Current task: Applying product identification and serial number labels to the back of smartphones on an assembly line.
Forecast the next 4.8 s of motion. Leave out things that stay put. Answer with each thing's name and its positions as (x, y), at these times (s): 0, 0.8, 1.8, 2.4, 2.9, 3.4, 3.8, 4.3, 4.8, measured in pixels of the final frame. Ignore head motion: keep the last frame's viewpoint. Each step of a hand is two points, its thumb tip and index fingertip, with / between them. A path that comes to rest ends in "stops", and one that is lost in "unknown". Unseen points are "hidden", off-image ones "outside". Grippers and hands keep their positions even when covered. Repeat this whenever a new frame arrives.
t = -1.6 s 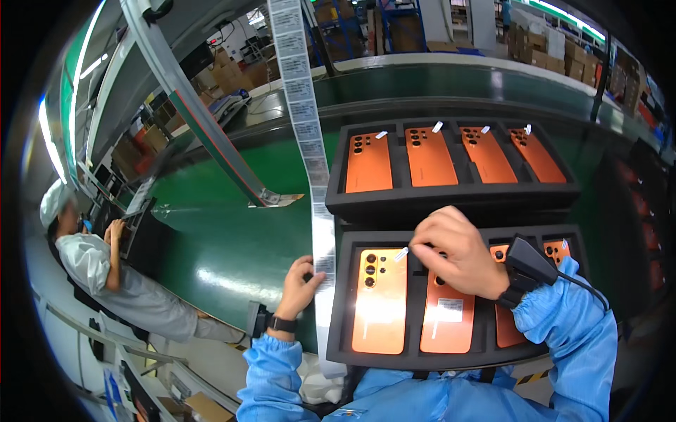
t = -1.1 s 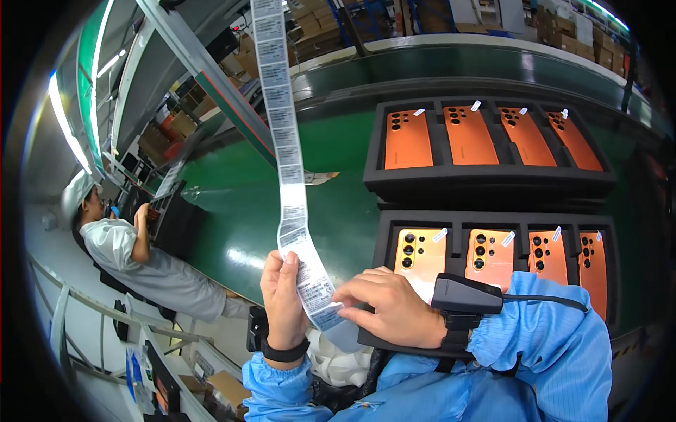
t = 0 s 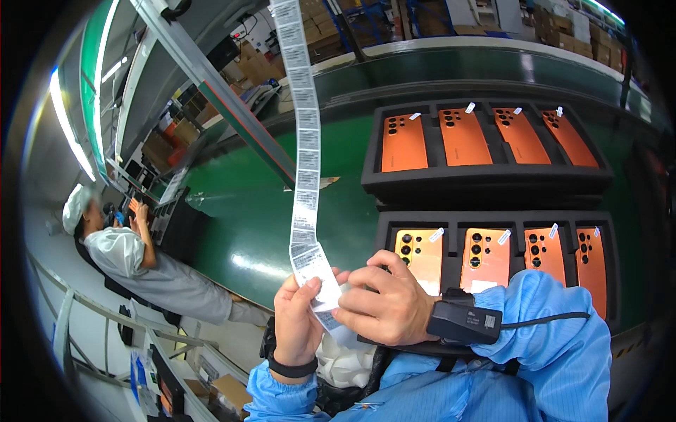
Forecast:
long strip of printed labels: (307, 174) (382, 80) stops
small printed serial label: (330, 319) (627, 223) (614, 206) (590, 236) (607, 205) (601, 210) (573, 274) (568, 281) (568, 282)
clear protective film with pull tab: (545, 258) (545, 258) (544, 296) (552, 279) (539, 291) (547, 292) (533, 349) (535, 341) (535, 342)
left hand: (311, 280)/(325, 269) (556, 278)/(572, 252) (553, 249)/(551, 242) (547, 353)/(552, 342) (544, 240)/(555, 231) (545, 262)/(545, 254) (538, 404)/(538, 395) (542, 411)/(541, 400) (543, 409)/(540, 399)
right hand: (354, 316)/(340, 310) (599, 237)/(607, 228) (600, 221)/(603, 215) (571, 243)/(569, 239) (597, 213)/(595, 211) (591, 215)/(588, 212) (549, 282)/(548, 278) (545, 290)/(548, 286) (543, 291)/(547, 286)

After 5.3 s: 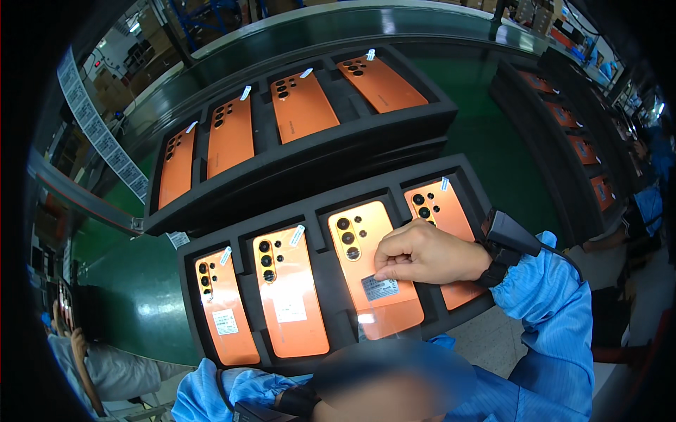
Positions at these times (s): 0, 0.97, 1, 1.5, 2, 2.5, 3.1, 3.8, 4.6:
long strip of printed labels: (103, 142) (103, 142) (103, 142) (103, 142) (103, 142) (103, 142) (76, 258) (75, 272) (96, 134)
small printed serial label: hidden hidden hidden hidden hidden hidden (165, 355) (161, 362) (489, 180)
clear protective film with pull tab: (390, 327) (395, 319) (394, 320) (379, 304) (376, 268) stops
left hand: (420, 412)/(416, 400) (428, 411)/(418, 405) (429, 409)/(420, 403) (408, 259)/(404, 249) (189, 170)/(157, 138) (214, 271)/(198, 247) (132, 305)/(133, 301) (137, 328)/(135, 311) (229, 308)/(219, 264)
right hand: (379, 278)/(384, 270) (387, 291)/(386, 265) (389, 293)/(385, 260) (379, 178)/(381, 140) (468, 163)/(462, 143) (256, 222)/(255, 215) (172, 351)/(149, 327) (180, 357)/(161, 355) (509, 190)/(520, 174)

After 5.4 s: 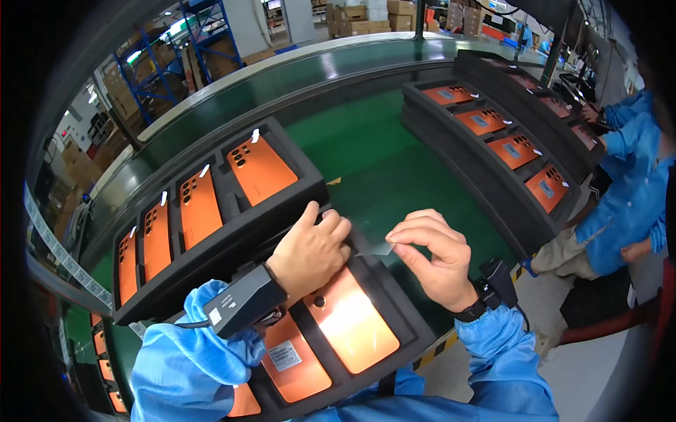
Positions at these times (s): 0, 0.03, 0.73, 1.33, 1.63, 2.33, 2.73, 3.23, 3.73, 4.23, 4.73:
small printed serial label: (378, 249) (378, 250) (365, 276) (348, 331) (349, 329) (350, 329) (349, 328) (349, 327) (349, 322) stops
clear protective film with pull tab: (350, 319) (349, 320) (356, 329) (383, 378) (378, 364) (379, 363) (380, 362) (380, 360) (379, 361) (373, 351) (332, 307)
left hand: (335, 259)/(332, 252) (334, 259)/(332, 252) (354, 383)/(351, 374) outside outside outside outside outside outside (365, 392)/(362, 400) (324, 267)/(304, 247)
right hand: (391, 247)/(393, 239) (392, 248)/(394, 241) (374, 271)/(373, 264) (352, 320)/(357, 315) (349, 317)/(355, 313) (348, 317)/(355, 312) (348, 318)/(355, 313) (349, 318)/(356, 313) (341, 331)/(321, 278) (328, 290)/(320, 260) (376, 315)/(383, 288)

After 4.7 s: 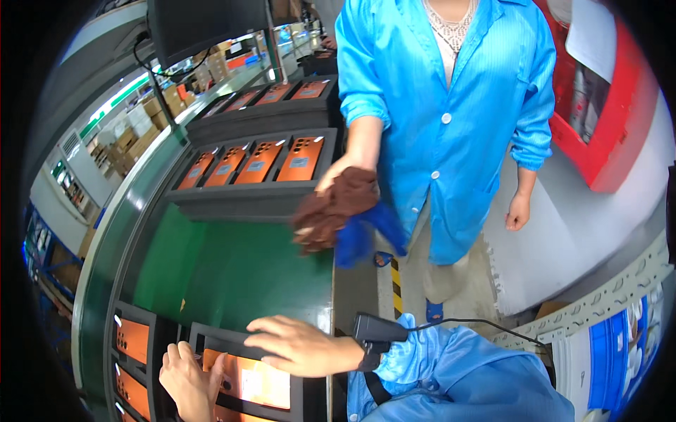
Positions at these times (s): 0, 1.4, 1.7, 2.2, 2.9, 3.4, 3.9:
clear protective film with pull tab: (248, 380) (253, 374) (255, 376) (236, 367) (252, 367) stops
left hand: (216, 361)/(190, 360) (228, 352)/(196, 325) (208, 357)/(196, 332) (195, 343)/(191, 320) (206, 350)/(195, 328) stops
right hand: (266, 361)/(249, 341) (278, 371)/(260, 362) (276, 372)/(261, 364) (263, 367)/(261, 361) (272, 363)/(265, 356) (280, 361)/(272, 353) (293, 358)/(284, 353)

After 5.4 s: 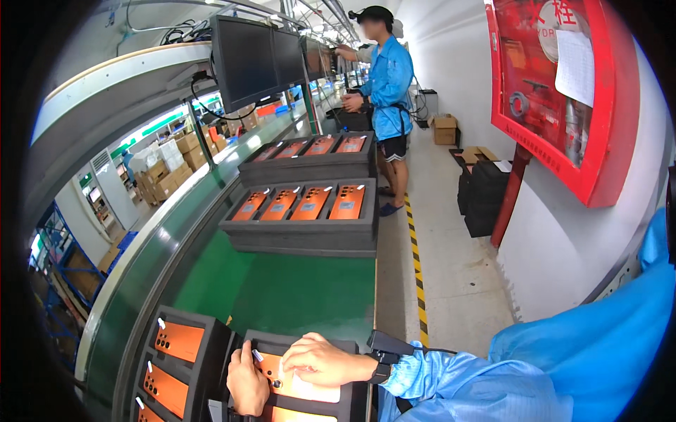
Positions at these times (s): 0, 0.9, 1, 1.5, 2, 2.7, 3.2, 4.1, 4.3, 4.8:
small printed serial label: outside outside outside outside outside outside outside outside outside (399, 271)
small printed serial label: (303, 378) (303, 378) (303, 378) (303, 378) (303, 378) (303, 378) (303, 378) (295, 370) (315, 364) (428, 226)
clear protective film with pull tab: outside outside outside outside outside outside outside outside (315, 421) (390, 270)
clear protective film with pull tab: (296, 378) (296, 381) (297, 381) (309, 361) (294, 352) (297, 358) (297, 358) (294, 369) (313, 364) (421, 222)
black foam tray of orange phones: (296, 401) (296, 401) (296, 401) (296, 401) (296, 401) (296, 401) outside outside outside (361, 307)
left hand: (252, 365)/(246, 344) (250, 365)/(237, 357) (250, 366)/(237, 358) (276, 354)/(262, 349) (268, 342)/(259, 342) (268, 417)/(224, 405) unknown
right hand: (298, 375)/(290, 370) (300, 382)/(294, 378) (301, 385)/(295, 381) (323, 360)/(313, 364) (312, 368)/(307, 369) (303, 336)/(292, 326) (318, 307)/(305, 312) (289, 326)/(298, 340) (309, 317)/(314, 330) (449, 198)/(424, 208)

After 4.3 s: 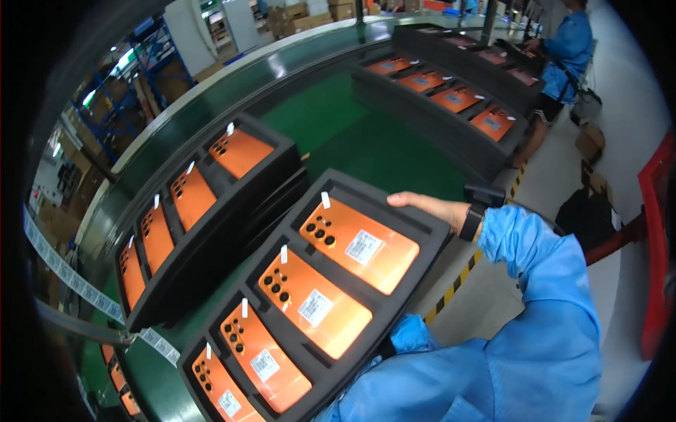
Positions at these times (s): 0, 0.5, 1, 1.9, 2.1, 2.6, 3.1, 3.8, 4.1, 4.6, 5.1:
small printed serial label: (315, 307) (521, 219) (512, 68) (457, 72) (457, 72) (457, 72) (457, 72) hidden hidden hidden hidden
small printed serial label: (362, 247) (570, 201) (556, 112) (500, 97) (500, 97) (500, 97) (500, 97) hidden hidden hidden hidden
clear protective film with pull tab: (314, 303) (513, 210) (511, 68) (459, 74) (459, 74) (459, 74) (459, 74) hidden hidden hidden hidden
clear protective film with pull tab: (359, 245) (562, 192) (555, 112) (501, 96) (501, 96) (501, 96) (501, 96) hidden hidden hidden hidden
black foam tray of orange phones: (290, 327) (469, 221) (487, 46) (452, 63) (447, 60) (447, 60) (447, 60) (447, 60) (447, 60) hidden hidden
left hand: outside/(231, 417) (199, 348)/(233, 319) outside/(352, 8) (413, 81)/(391, 83) (426, 149)/(404, 120) (193, 224)/(176, 208) (185, 241)/(173, 237) (175, 270)/(166, 261) (212, 247)/(190, 241) (242, 237)/(202, 228) (152, 320)/(155, 310)
right hand: (391, 196)/(383, 213) (583, 196)/(557, 184) (580, 150)/(563, 131) (531, 119)/(529, 118) (567, 129)/(595, 125) (401, 136)/(407, 120) (403, 138)/(409, 118) (430, 113)/(430, 103) (461, 102)/(455, 99) (399, 79)/(391, 79) (346, 131)/(332, 127)

